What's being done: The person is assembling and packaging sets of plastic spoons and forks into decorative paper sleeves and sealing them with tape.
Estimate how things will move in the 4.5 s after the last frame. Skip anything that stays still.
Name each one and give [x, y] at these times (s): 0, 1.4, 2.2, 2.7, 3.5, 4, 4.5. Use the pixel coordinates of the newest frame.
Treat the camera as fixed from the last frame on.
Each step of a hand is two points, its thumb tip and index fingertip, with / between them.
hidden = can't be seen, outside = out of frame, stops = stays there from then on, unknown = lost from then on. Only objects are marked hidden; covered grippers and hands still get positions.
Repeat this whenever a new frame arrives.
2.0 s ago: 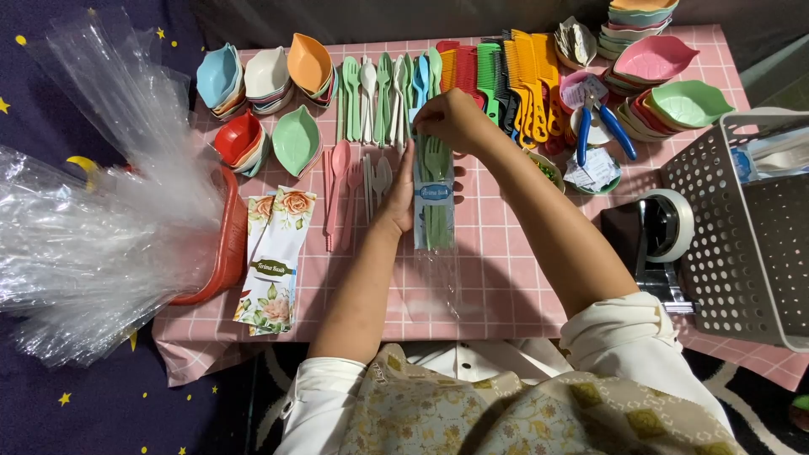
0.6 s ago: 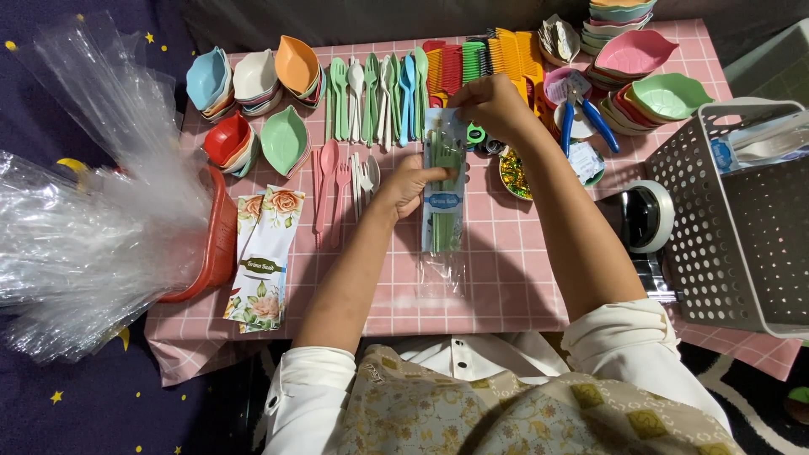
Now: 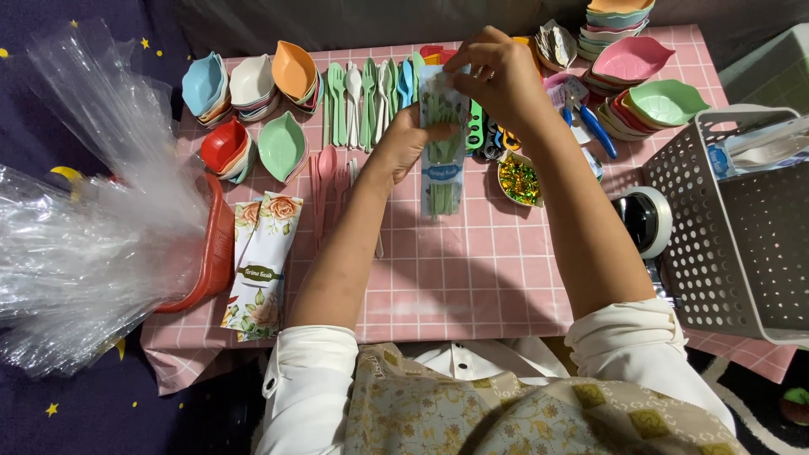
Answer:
green cutlery set in blue sleeve and clear wrapper: [442, 145] [444, 140] [445, 152] [414, 114] [437, 132] [453, 156] [450, 140]
left hand: [456, 129]/[453, 110] [449, 124]/[448, 85] [444, 193]/[451, 166] [437, 183]/[434, 156] [446, 206]/[447, 181] [446, 190]/[447, 166] [435, 105]/[443, 97]
right hand: [448, 78]/[446, 71] [464, 71]/[463, 68] [464, 118]/[450, 99] [441, 204]/[459, 130] [461, 180]/[495, 113] [480, 92]/[482, 93] [482, 90]/[483, 89]

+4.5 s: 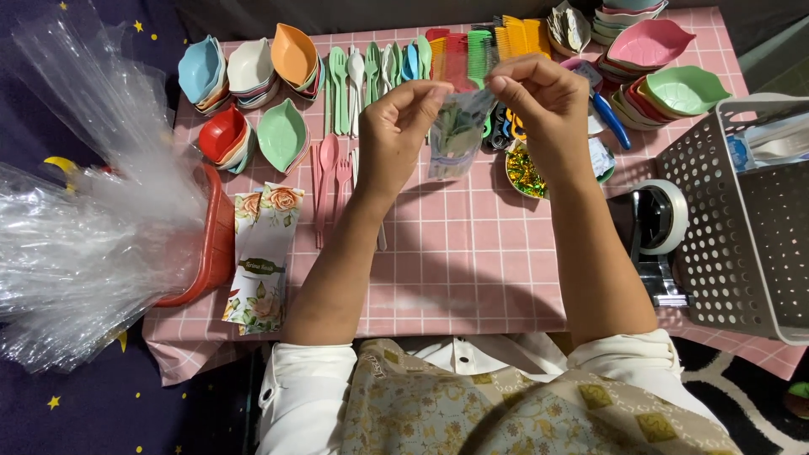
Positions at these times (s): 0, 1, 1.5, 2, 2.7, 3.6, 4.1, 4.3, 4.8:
green cutlery set in blue sleeve and clear wrapper: [456, 135] [456, 149] [455, 148] [454, 146] [460, 246] [464, 253] stops
left hand: [440, 98]/[450, 89] [437, 116]/[442, 110] [440, 120]/[438, 115] [436, 120]/[442, 115] [438, 186]/[434, 171] [465, 233]/[448, 196] [466, 233]/[449, 196] [466, 234]/[449, 196] [425, 194]/[434, 170]
right hand: [492, 81]/[492, 80] [493, 113]/[496, 108] [496, 109]/[496, 109] [488, 108]/[489, 117] [474, 180]/[473, 183] [684, 259]/[686, 266] [694, 289]/[686, 293] [683, 292]/[678, 295] [680, 288]/[674, 291]

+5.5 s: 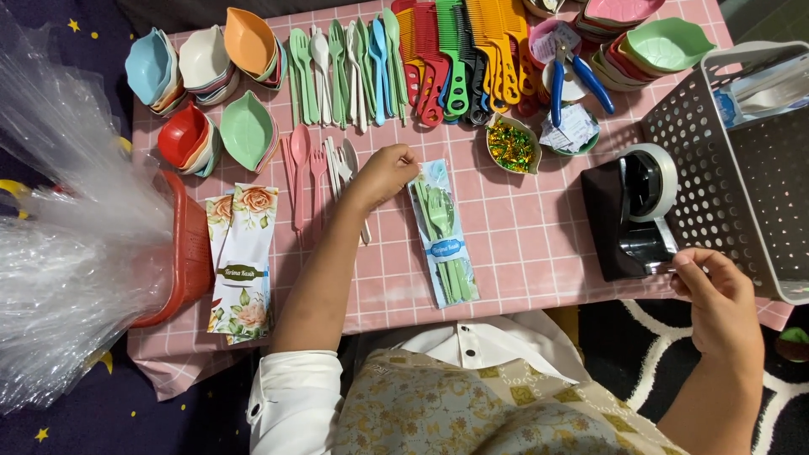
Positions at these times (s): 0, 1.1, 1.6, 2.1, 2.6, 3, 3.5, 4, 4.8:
green cutlery set in blue sleeve and clear wrapper: [442, 233] [450, 188] [450, 225] [445, 227] [444, 227] [446, 228] [440, 220] [424, 191] [434, 117]
piece of clear tape: [670, 264] [647, 288] [522, 223] [459, 234] [458, 237] [456, 241] hidden hidden hidden
left hand: [417, 168]/[418, 174] [424, 153]/[429, 153] [450, 270]/[455, 263] [444, 276]/[458, 269] [444, 273]/[456, 268] [448, 277]/[459, 269] [414, 219]/[424, 212] [375, 121]/[376, 114] [424, 196]/[428, 186]
right hand: [679, 256]/[676, 260] [648, 297]/[645, 296] [598, 228]/[520, 232] [521, 213]/[456, 239] [513, 214]/[456, 236] [500, 238]/[460, 238] [475, 249]/[489, 174] [451, 242]/[453, 241] [452, 205]/[452, 194]

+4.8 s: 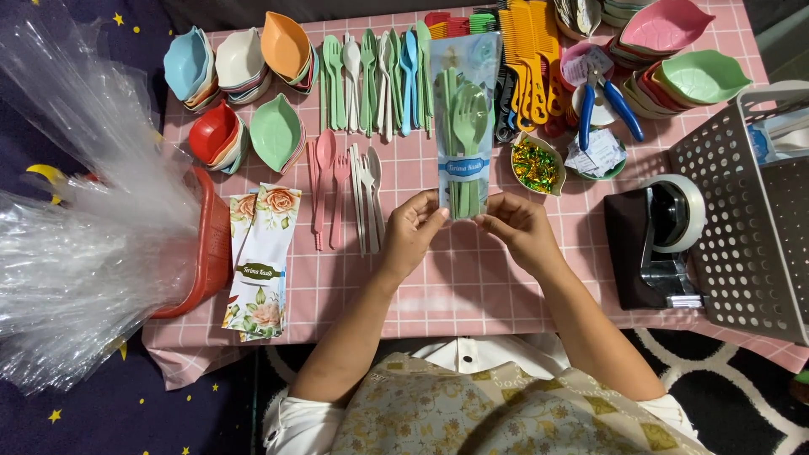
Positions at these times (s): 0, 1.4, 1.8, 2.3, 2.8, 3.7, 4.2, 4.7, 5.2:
green cutlery set in blue sleeve and clear wrapper: [464, 133] [466, 152] [474, 158] [473, 179] [473, 194] [467, 203] [659, 204] outside outside
left hand: [448, 210]/[452, 201] [458, 215]/[457, 214] [443, 208]/[446, 203] [450, 208]/[447, 204] [451, 207]/[449, 209] [439, 201]/[444, 192] [375, 188]/[382, 179] stops
right hand: [475, 221]/[475, 210] [474, 214]/[469, 202] [477, 212]/[477, 206] [485, 203]/[484, 200] [483, 208]/[483, 209] [476, 224]/[478, 225] unknown

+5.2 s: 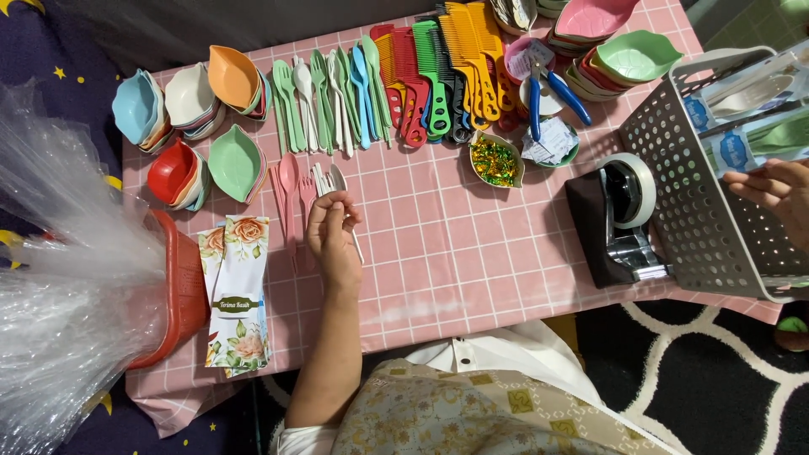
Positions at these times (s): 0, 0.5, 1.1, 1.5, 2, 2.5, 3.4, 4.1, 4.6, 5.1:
green cutlery set in blue sleeve and clear wrapper: [765, 142] [758, 102] [735, 57] [734, 59] [748, 70] [757, 84] [756, 77] [759, 80] [758, 89] [707, 107]
left hand: [338, 206]/[345, 199] [338, 207]/[345, 201] [341, 208]/[347, 201] [343, 209]/[350, 202] [345, 209]/[352, 202] [346, 210]/[353, 204] [347, 210]/[354, 205] [348, 211]/[354, 205] [355, 216]/[362, 210] [284, 250]/[292, 243]
right hand: [761, 160]/[757, 175] [747, 127]/[734, 123] [735, 95]/[729, 98] [715, 107]/[718, 117] [740, 101]/[749, 110] [768, 110]/[768, 114] [733, 112]/[724, 128] [727, 114]/[722, 125] [716, 132]/[724, 156] [745, 229]/[730, 229]

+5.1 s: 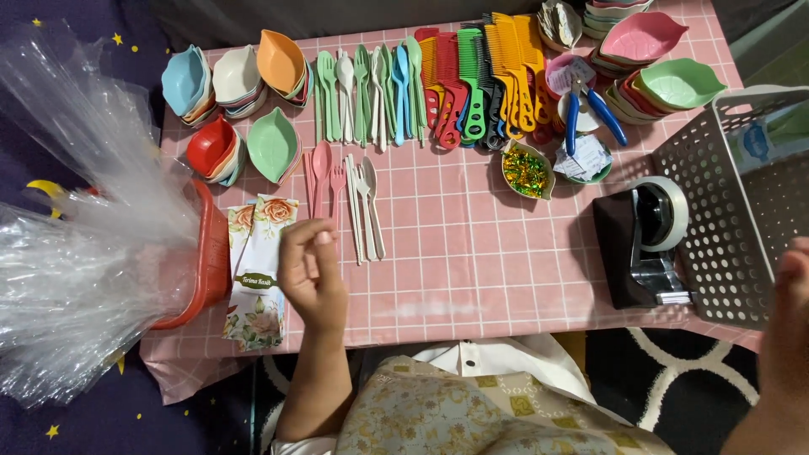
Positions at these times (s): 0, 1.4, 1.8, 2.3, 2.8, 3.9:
empty clear plastic bag: hidden [107, 261] [166, 247] [437, 217] [465, 238] [454, 249]
white rose-print paper sleeve: [262, 270] [262, 270] [262, 270] [262, 270] [262, 270] [399, 186]
left hand: [325, 234]/[333, 228] [52, 303]/[54, 296] [101, 294]/[100, 303] [378, 211]/[382, 199] [447, 237]/[446, 223] [421, 224]/[368, 175]
right hand: [784, 268]/[765, 268] [527, 244]/[528, 251] [527, 245]/[526, 251] [525, 219]/[520, 221] [486, 237]/[483, 232] [466, 209]/[464, 194]

